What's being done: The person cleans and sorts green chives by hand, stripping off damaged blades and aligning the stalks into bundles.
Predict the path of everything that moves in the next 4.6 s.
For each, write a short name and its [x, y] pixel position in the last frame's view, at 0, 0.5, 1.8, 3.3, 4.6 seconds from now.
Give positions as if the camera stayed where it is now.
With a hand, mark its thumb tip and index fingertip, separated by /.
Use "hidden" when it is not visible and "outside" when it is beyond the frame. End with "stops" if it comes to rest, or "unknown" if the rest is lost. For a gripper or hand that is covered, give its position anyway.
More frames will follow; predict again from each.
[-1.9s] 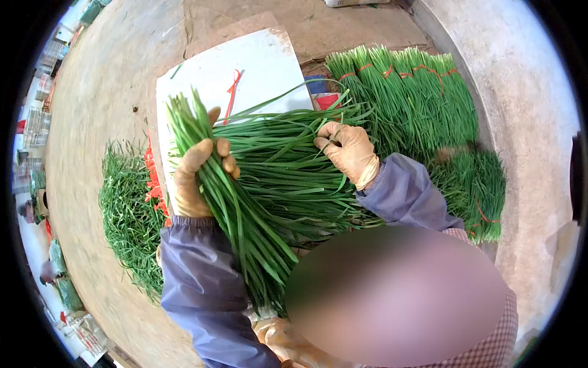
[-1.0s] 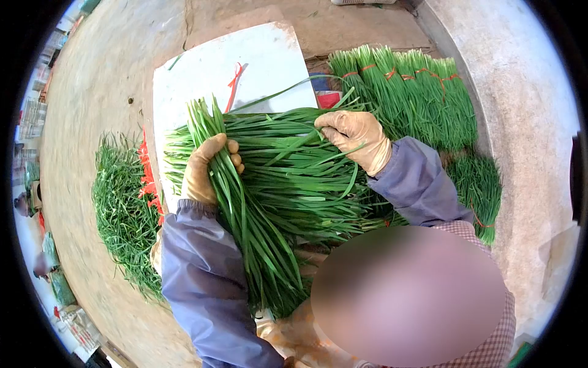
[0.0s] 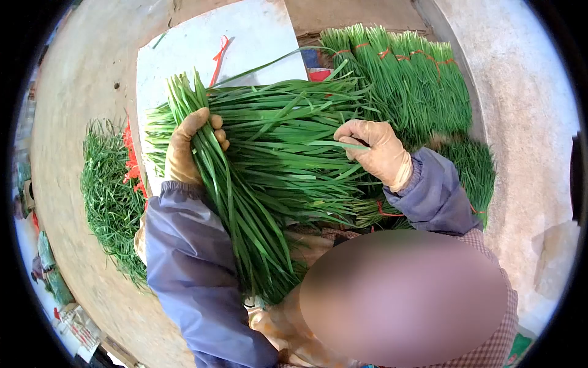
right hand: [343, 147]/[340, 137] [319, 152]/[320, 144] [316, 149]/[313, 134] [329, 147]/[330, 143] [350, 66]/[344, 58]

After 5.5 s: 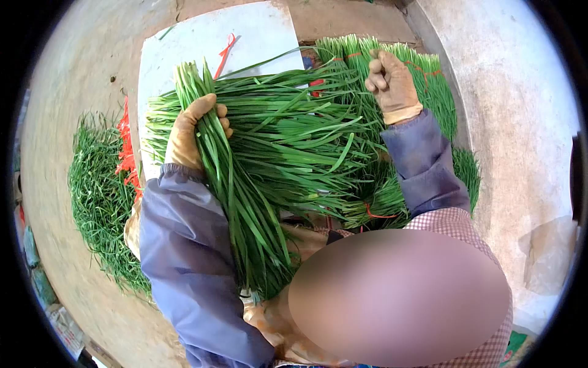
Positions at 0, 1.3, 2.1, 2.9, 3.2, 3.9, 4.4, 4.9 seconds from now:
bunch of trimmed green chives: [230, 177] [198, 230] [172, 285] [196, 337] [198, 325] [197, 319] [197, 308] [195, 311]
left hand: [210, 97]/[217, 107] [119, 180]/[141, 126] [105, 275]/[94, 222] [151, 347]/[143, 335] [159, 336]/[161, 335] [160, 333]/[163, 333] [160, 326]/[163, 326] [159, 327]/[162, 327]
right hand: [383, 55]/[374, 53] [310, 242]/[306, 242] [235, 274]/[244, 270] [131, 341]/[128, 337] [156, 342]/[151, 335] [176, 356]/[178, 353] [228, 343]/[229, 335] [202, 353]/[205, 350]

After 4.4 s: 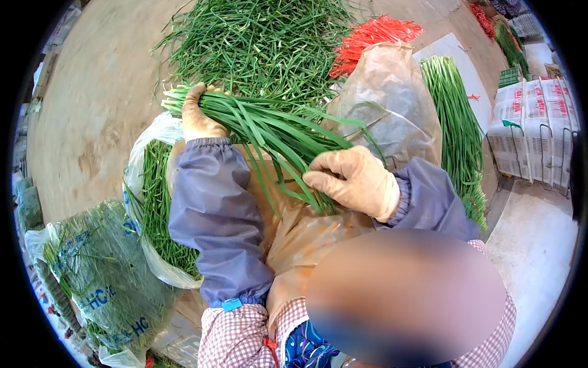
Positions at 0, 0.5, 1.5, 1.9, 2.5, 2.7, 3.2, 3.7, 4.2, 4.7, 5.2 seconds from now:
bunch of trimmed green chives: [264, 129] [265, 127] [267, 127] [268, 117] [374, 100] [395, 103] [419, 115] [431, 116] [447, 135] [458, 137] [502, 145]
left hand: [202, 84]/[204, 88] [205, 81]/[207, 86] [217, 75]/[218, 81] [250, 64]/[246, 60] [239, 104]/[258, 101] [230, 136]/[254, 136] [329, 163]/[333, 174] [357, 165]/[353, 176] [317, 132]/[325, 117] [362, 194]/[359, 186] [354, 161]/[346, 153]
right hand: [312, 180]/[315, 176] [318, 140]/[317, 145] [250, 100]/[257, 58] [246, 123]/[240, 101] [392, 39]/[370, 25] [426, 50]/[400, 27] [450, 70]/[435, 45] [460, 78]/[451, 50] [491, 104]/[482, 80] [494, 107]/[485, 84] [509, 133]/[498, 112]

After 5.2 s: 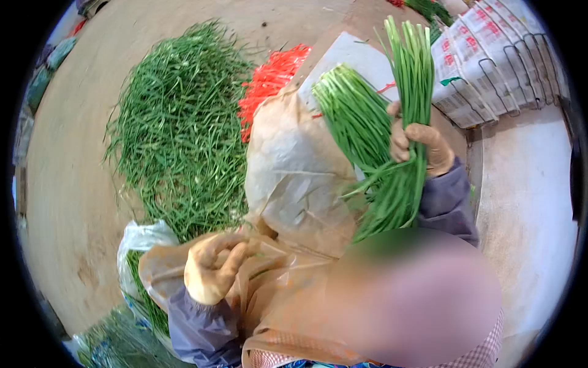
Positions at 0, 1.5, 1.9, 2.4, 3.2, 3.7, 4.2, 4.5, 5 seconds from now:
bunch of chives with brownish root ends: hidden hidden hidden hidden hidden hidden [134, 275] [135, 283] [137, 289]
white plastic bag of chives: [142, 271] [142, 271] [142, 271] [126, 290] [137, 284] [153, 283] [159, 282] [163, 284] [163, 284]
left hand: [245, 248]/[240, 242] [144, 291]/[138, 289] [136, 271]/[126, 271] [136, 268]/[123, 259] [135, 269]/[128, 260] [134, 273]/[124, 266] [135, 276]/[131, 265] [138, 281]/[132, 278] [141, 284]/[132, 284]
right hand: [412, 130]/[392, 110] [195, 300]/[198, 297] [124, 258]/[116, 253] [115, 248]/[114, 246] [125, 242]/[128, 235] [135, 241]/[137, 235] [134, 241]/[136, 237] [129, 241]/[128, 234] [134, 261]/[129, 251]

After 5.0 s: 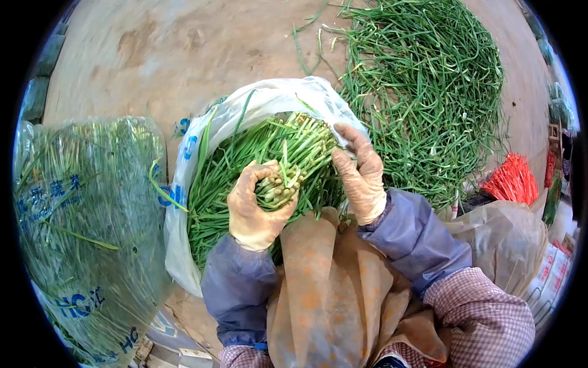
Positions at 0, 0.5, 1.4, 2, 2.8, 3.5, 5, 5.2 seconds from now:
bunch of chives with brownish root ends: [272, 190] [247, 197] [247, 179] [264, 185] [237, 185] [226, 196] outside [454, 361]
white plastic bag of chives: [260, 179] [260, 179] [260, 179] [248, 183] [261, 222] stops
left hand: [289, 191]/[271, 172] [269, 190]/[244, 177] [262, 190]/[216, 168] [213, 135]/[198, 131] [224, 189]/[219, 180] [331, 193]/[323, 163] unknown
right hand: [334, 154]/[339, 129] [284, 152]/[274, 115] [224, 173]/[225, 152] [250, 179]/[248, 157] [223, 178]/[220, 157] [214, 177]/[211, 165] unknown

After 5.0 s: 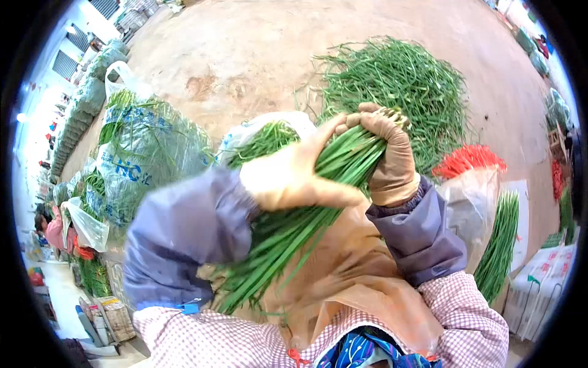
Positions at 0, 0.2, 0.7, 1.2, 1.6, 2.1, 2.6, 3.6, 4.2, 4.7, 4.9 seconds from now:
bunch of chives with brownish root ends: [308, 202] [356, 223] [365, 225] [382, 207] [332, 208] [320, 221] [323, 219] [328, 222] [327, 225] [333, 223] [332, 227]
left hand: [355, 204]/[346, 122] [327, 299]/[331, 254] [373, 245]/[351, 160] [380, 258]/[380, 240] [323, 257]/[326, 253] [306, 274]/[316, 262] [312, 272]/[318, 267] [325, 274]/[325, 269] stops
right hand: [370, 119]/[366, 105] [397, 149]/[389, 136] [398, 154]/[391, 144] [402, 143]/[391, 141] [369, 192]/[362, 196] [406, 160]/[398, 149] [407, 159]/[402, 160] [400, 155]/[401, 153] [362, 183]/[365, 171] [368, 191]/[367, 180] [411, 155]/[408, 152]

